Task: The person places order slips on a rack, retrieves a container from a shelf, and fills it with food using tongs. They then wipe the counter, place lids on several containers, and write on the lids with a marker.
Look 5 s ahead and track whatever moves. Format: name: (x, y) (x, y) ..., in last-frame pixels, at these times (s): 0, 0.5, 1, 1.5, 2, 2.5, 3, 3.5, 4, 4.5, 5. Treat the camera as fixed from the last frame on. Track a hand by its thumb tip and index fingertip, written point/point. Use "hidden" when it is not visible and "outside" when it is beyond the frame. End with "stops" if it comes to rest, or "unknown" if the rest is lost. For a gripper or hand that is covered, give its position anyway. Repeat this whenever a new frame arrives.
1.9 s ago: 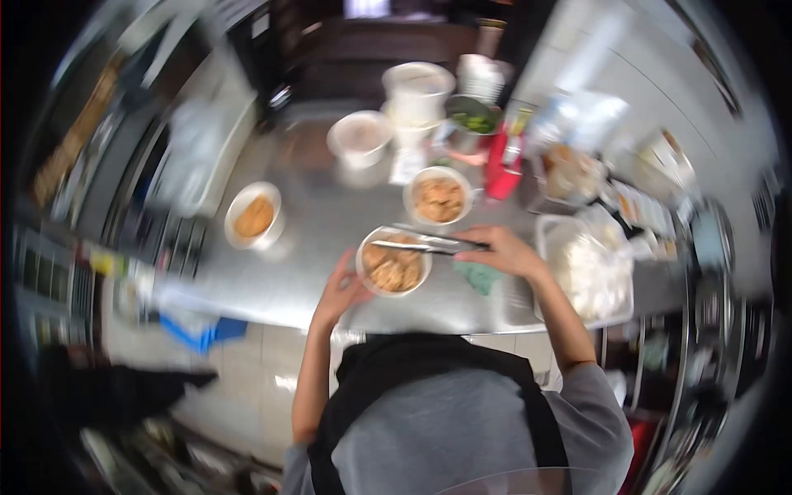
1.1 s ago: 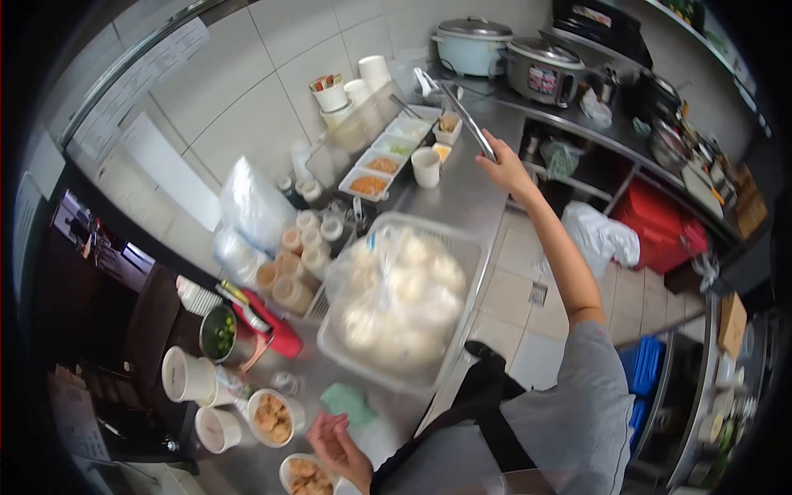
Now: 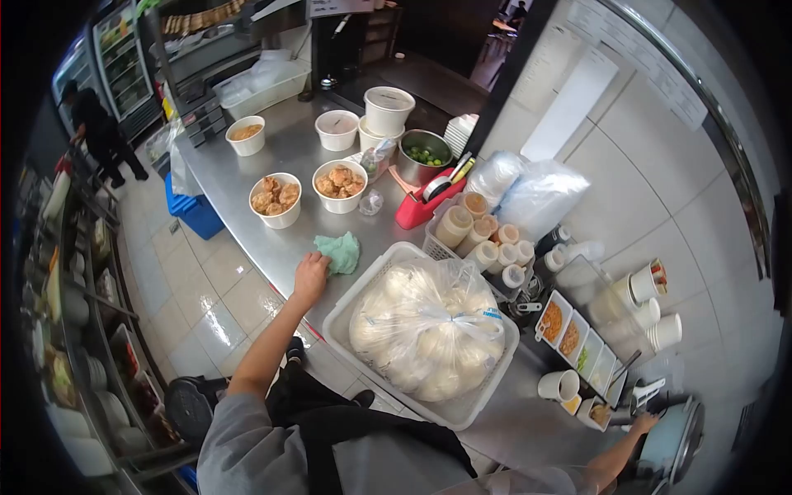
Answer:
large white paper bowl of dumplings: (275, 198) (275, 198) (275, 198) (275, 198) (275, 198) (275, 198) (286, 199) (291, 191) stops
white paper bowl of dumplings: (339, 184) (339, 184) (339, 184) (346, 187) (353, 199) stops
large clear plastic lid: hidden hidden hidden hidden hidden hidden hidden hidden (246, 64) (283, 183) (290, 187)
left hand: (324, 270)/(329, 261) (325, 270)/(326, 267) (330, 254)/(331, 254) (329, 192)/(334, 200) (332, 201)/(331, 207) (284, 232)/(291, 240) (258, 163)/(280, 168) (252, 80)/(256, 76) (244, 55)/(250, 49) (286, 159)/(293, 160) (289, 160)/(296, 159)
right hand: (651, 412)/(657, 412) (652, 395)/(657, 397) (645, 406)/(657, 414) (673, 365)/(689, 368) (432, 139)/(440, 120) (325, 262)/(331, 264) (319, 191)/(309, 190) (319, 218)/(328, 220) (313, 220)/(320, 221) (272, 159)/(291, 147) (278, 166)/(291, 151)

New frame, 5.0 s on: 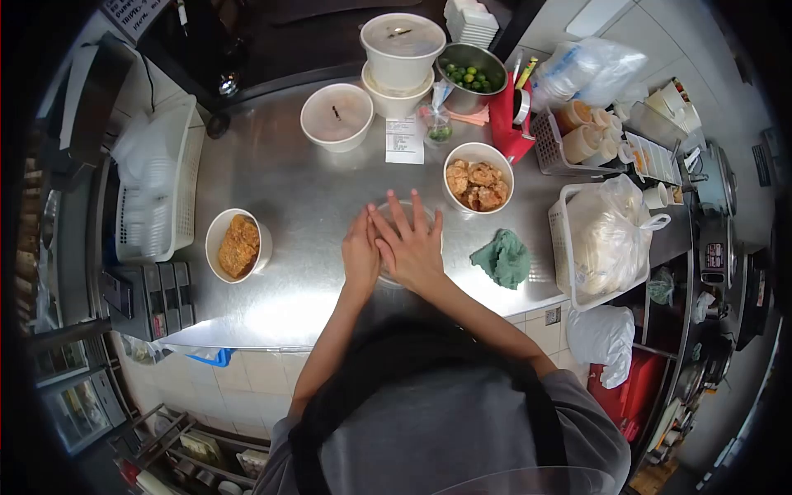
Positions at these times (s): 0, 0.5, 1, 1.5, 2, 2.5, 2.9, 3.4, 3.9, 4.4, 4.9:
large clear plastic lid: hidden hidden hidden (312, 288) (312, 288) (319, 300) (262, 415) (120, 211) (130, 210) (142, 209) (158, 209)
left hand: (370, 220)/(369, 207) (371, 217)/(373, 200) (359, 352)/(342, 358) (449, 425)/(452, 431) (422, 397)/(403, 406) (409, 401)/(390, 408) (400, 400)/(391, 399) (322, 398)/(310, 392) (231, 367)/(219, 357) (178, 302)/(164, 286) (159, 222)/(161, 213)
right hand: (380, 244)/(375, 210) (385, 235)/(383, 199) (374, 290)/(367, 254) (343, 396)/(332, 395) (340, 318)/(333, 317) (340, 315)/(327, 302) (277, 392)/(258, 387) (138, 221)/(131, 214) (147, 183)/(142, 180) (134, 181)/(128, 177) (166, 236)/(162, 226)

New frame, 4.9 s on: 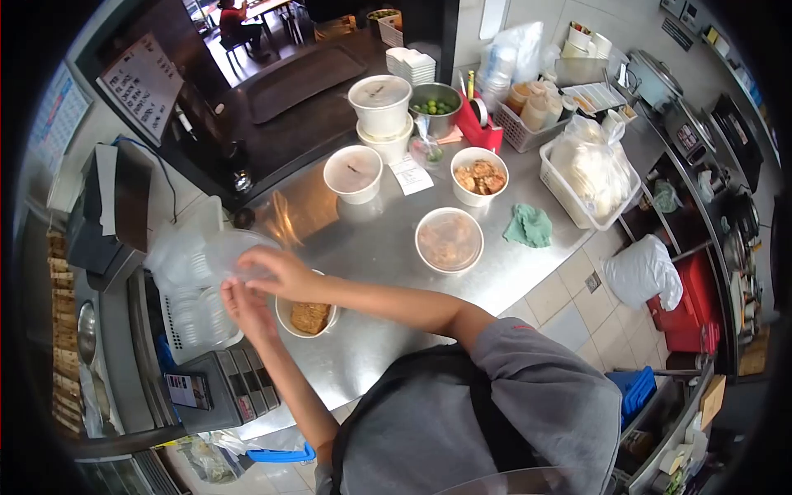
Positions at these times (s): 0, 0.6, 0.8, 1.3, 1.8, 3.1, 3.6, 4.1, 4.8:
small white paper bowl with fried slab: (307, 311) (307, 311) (307, 311) (307, 311) (307, 311) (308, 300) (313, 309) (313, 309) (357, 337)
green cloth: (528, 225) (528, 225) (528, 225) (528, 225) (528, 225) (528, 225) (528, 225) (528, 225) (396, 301)
large clear plastic lid: (243, 257) (496, 150) (530, 168) (484, 166) (479, 168) stops
small clear plastic lid: (230, 265) (347, 245) stops
left hand: (235, 284)/(234, 278) (377, 241)/(366, 233) (437, 188)/(426, 182) (453, 150)/(450, 162) (462, 155)/(456, 152) (336, 293)/(311, 292) (273, 347)/(281, 352) (290, 331)/(290, 334) (365, 371)/(372, 373)
right hand: (254, 282)/(250, 273) (536, 157)/(523, 153) (555, 167)/(547, 160) (501, 146)/(495, 142) (474, 157)/(475, 135) (510, 151)/(502, 145) (414, 227)/(404, 226) (465, 193)/(461, 189) (415, 313)/(392, 287)

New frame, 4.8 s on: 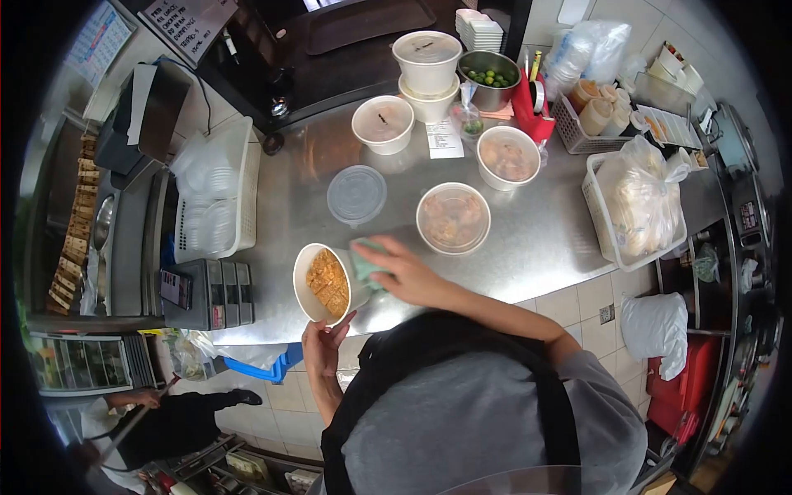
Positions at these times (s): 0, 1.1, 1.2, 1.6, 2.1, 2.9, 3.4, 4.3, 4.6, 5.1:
large white paper bowl of dumplings: (453, 219) (453, 219) (453, 219) (453, 219) (453, 219) (453, 219) (449, 218) (420, 231) stops
white paper bowl of dumplings: (507, 157) (507, 157) (507, 157) (507, 157) (507, 157) (507, 157) (507, 157) (509, 170) (519, 173) (519, 173)
small white paper bowl with fried slab: (327, 285) (340, 266) (340, 266) (340, 266) (340, 266) (340, 266) (334, 247) stops
green cloth: (368, 262) (533, 240) stops
large clear plastic lid: (453, 218) (453, 218) (453, 218) (453, 218) (453, 218) (453, 218) (450, 217) (421, 230) stops
large clear plastic lid: (509, 153) (509, 153) (509, 153) (509, 153) (509, 153) (509, 153) (509, 153) (511, 168) (519, 172) (519, 172)
small clear plastic lid: (356, 194) (354, 190) (355, 190) (349, 182) (348, 207) (339, 271) (334, 251) stops
left hand: (322, 318)/(328, 323) (381, 200)/(379, 193) (374, 193)/(372, 185) (367, 194)/(364, 189) (304, 234)/(297, 223) (313, 264)/(308, 242) (354, 230)/(337, 206) (515, 165)/(488, 142) (544, 132)/(529, 121) (549, 121)/(546, 125)
right hand: (380, 281)/(364, 248) (453, 231)/(443, 198) (427, 222)/(418, 191) (359, 209)/(352, 184) (369, 195)/(360, 184) (325, 261)/(319, 228) (451, 211)/(470, 181) (526, 158)/(534, 136) (551, 115)/(559, 111) (594, 219)/(607, 214)

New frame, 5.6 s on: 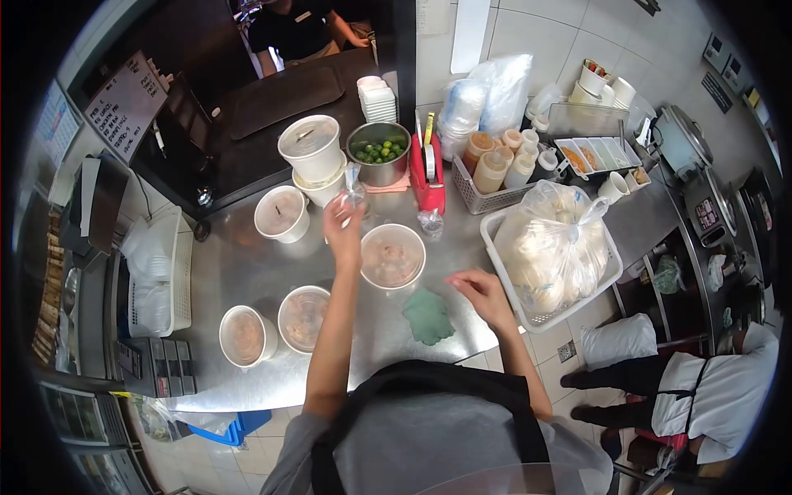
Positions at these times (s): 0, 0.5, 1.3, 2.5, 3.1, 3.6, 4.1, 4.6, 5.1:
large white paper bowl of dumplings: (307, 319) (307, 319) (307, 319) (316, 319) (328, 309) stops
large clear plastic lid: (307, 318) (307, 318) (307, 318) (315, 318) (328, 308) stops
left hand: (362, 207)/(347, 198) (354, 250)/(350, 249) (425, 181)/(436, 192) (277, 307)/(270, 300) (284, 308)/(308, 297) (312, 257)/(318, 249) (431, 180)/(434, 190) (400, 179)/(397, 176) (216, 320)/(209, 317)
right hand: (456, 285)/(451, 279) (433, 250)/(427, 252) (440, 204)/(455, 190) (350, 320)/(349, 324) (363, 296)/(343, 294) (438, 187)/(444, 188) (456, 266)/(471, 258) (441, 316)/(439, 311) (277, 345)/(275, 347)

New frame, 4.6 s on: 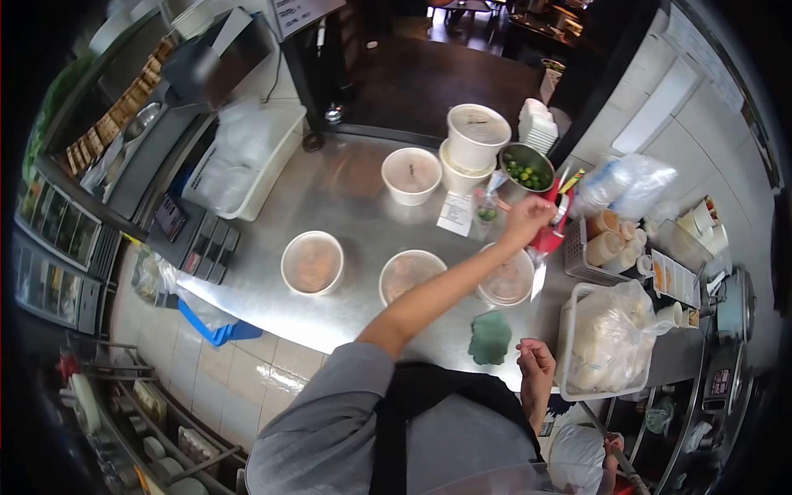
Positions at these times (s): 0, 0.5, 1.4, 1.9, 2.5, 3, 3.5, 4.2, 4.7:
yellow marker: (572, 181) (572, 181) (572, 181) (572, 181) (584, 178) (560, 334) (575, 340) (555, 275) (536, 268)
black marker cap: hidden hidden hidden hidden hidden (522, 367) (534, 360) (509, 324) (489, 317)
left hand: (548, 216)/(546, 211) (293, 233)/(287, 226) (285, 258)/(298, 257) unknown
right hand: (520, 348)/(521, 342) (345, 291)/(341, 291) (351, 251)/(338, 251) (505, 203)/(497, 192) (582, 190)/(591, 182) (578, 325)/(577, 321) (596, 317)/(580, 345) (570, 264)/(550, 258) (514, 264)/(523, 271)

